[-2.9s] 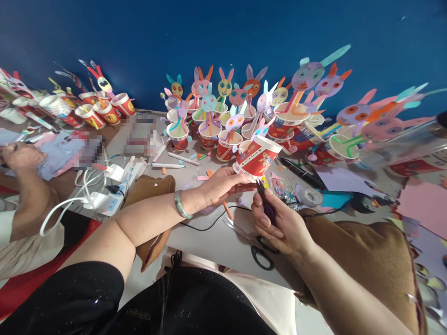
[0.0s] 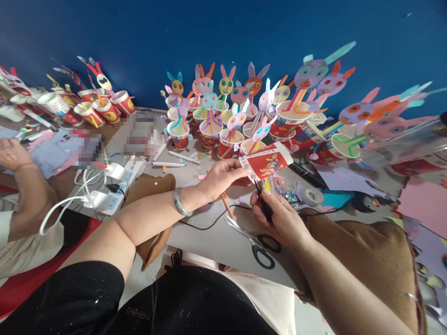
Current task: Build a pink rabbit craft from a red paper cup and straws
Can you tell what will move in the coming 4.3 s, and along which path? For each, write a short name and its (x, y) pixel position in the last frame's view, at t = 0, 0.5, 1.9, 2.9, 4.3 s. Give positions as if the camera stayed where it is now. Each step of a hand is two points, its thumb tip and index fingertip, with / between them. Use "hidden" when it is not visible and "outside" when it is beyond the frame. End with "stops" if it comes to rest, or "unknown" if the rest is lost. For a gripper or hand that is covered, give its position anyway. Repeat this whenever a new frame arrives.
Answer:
red paper cup: (266, 162) (267, 164) (269, 168) (272, 177) (252, 185)
left hand: (257, 168)/(251, 170) (261, 171)/(251, 175) (262, 175)/(248, 178) (256, 180)/(251, 181) (255, 177)/(251, 178)

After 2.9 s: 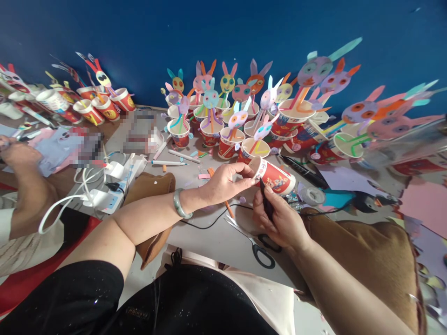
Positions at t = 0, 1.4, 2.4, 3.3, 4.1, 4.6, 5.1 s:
red paper cup: (274, 177) (253, 184) (255, 178) (255, 179) (255, 202) (252, 206) (251, 208)
small dark snips: (266, 200) (269, 200) (268, 200) (269, 201) (281, 200) (279, 201) (284, 201)
left hand: (257, 179)/(252, 180) (256, 176)/(252, 177) (257, 178)/(250, 179) (261, 178)/(253, 180) (266, 194)/(264, 193) (265, 194)/(264, 193) (270, 193)/(260, 191)
right hand: (264, 182)/(257, 204) (265, 186)/(253, 198) (267, 186)/(254, 198) (264, 186)/(257, 201) (264, 195)/(267, 196) stops

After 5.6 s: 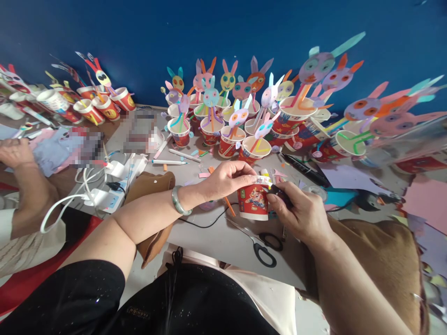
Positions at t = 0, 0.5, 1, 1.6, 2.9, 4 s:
red paper cup: (254, 200) (253, 201) (250, 204) (248, 205) (257, 204) (256, 189)
small dark snips: (279, 194) (273, 189) (271, 189) (269, 191) (296, 187) (296, 189)
left hand: (260, 178)/(256, 181) (268, 183)/(256, 183) (260, 180)/(254, 185) (256, 181)/(250, 186) (265, 188)/(256, 189) (269, 201)/(257, 176)
right hand: (267, 193)/(269, 192) (269, 191)/(269, 194) (267, 192)/(269, 198) (265, 193)/(270, 203) (277, 187)/(273, 194) (280, 189)/(286, 183)

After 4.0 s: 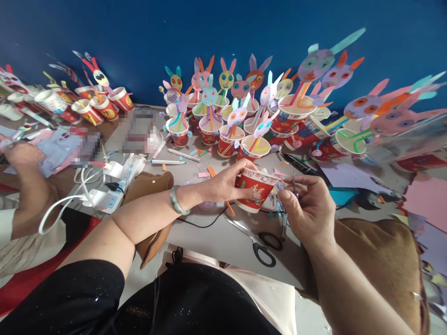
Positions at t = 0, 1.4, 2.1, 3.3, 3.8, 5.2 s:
red paper cup: (255, 189) (252, 181) (252, 180) (252, 183) (249, 181) (256, 180)
small dark snips: (295, 188) (279, 193) (278, 192) (279, 193) (278, 193) (272, 202)
left hand: (267, 200)/(256, 176) (262, 194)/(251, 171) (259, 193)/(251, 171) (257, 194)/(250, 173) (254, 192)/(251, 171) (264, 194)/(243, 173)
right hand: (278, 188)/(284, 183) (268, 190)/(271, 193) (267, 191)/(269, 194) (266, 190)/(269, 198) (264, 189)/(268, 200) (258, 200)/(259, 200)

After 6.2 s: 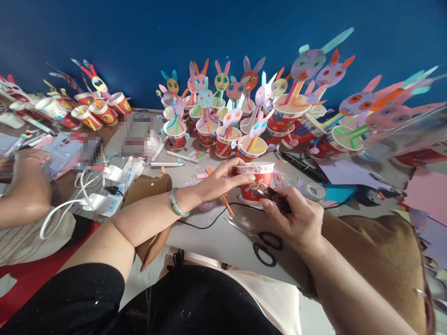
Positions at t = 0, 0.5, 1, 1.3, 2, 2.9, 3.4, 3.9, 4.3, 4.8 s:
red paper cup: (256, 180) (262, 173) (261, 174) (261, 174) (265, 177) (271, 172) (273, 174) (272, 176) (272, 178) (273, 183)
small dark snips: (276, 198) (279, 190) (277, 189) (277, 190) (292, 187) (301, 177) (310, 176) (309, 177) (308, 177) (314, 178)
left hand: (263, 177)/(250, 175) (261, 180)/(259, 183) (261, 184)/(261, 187) (261, 184)/(260, 187) (261, 184)/(257, 188) (254, 180)/(251, 179) (259, 190)/(253, 189) (262, 199)/(254, 193) (260, 204)/(259, 195) (258, 205)/(263, 201)
right hand: (260, 198)/(266, 197) (266, 187)/(270, 194) (266, 188)/(268, 196) (266, 187)/(268, 195) (282, 187)/(282, 194) (267, 185)/(283, 163) (271, 182)/(290, 164) (272, 183)/(289, 162) (275, 183)/(286, 162) (292, 180)/(290, 166)

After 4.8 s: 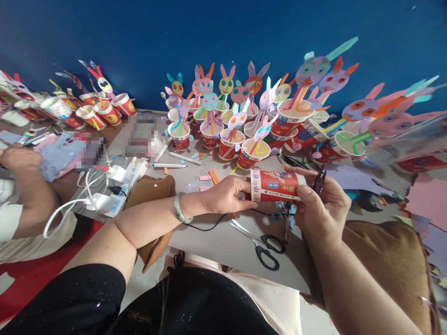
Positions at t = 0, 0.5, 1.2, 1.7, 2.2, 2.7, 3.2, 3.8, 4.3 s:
left hand: (262, 208)/(266, 204) (263, 212)/(269, 207) (268, 212)/(268, 204) (265, 210)/(272, 200) (264, 212)/(272, 200) (266, 212)/(272, 197) (267, 213)/(271, 195) stops

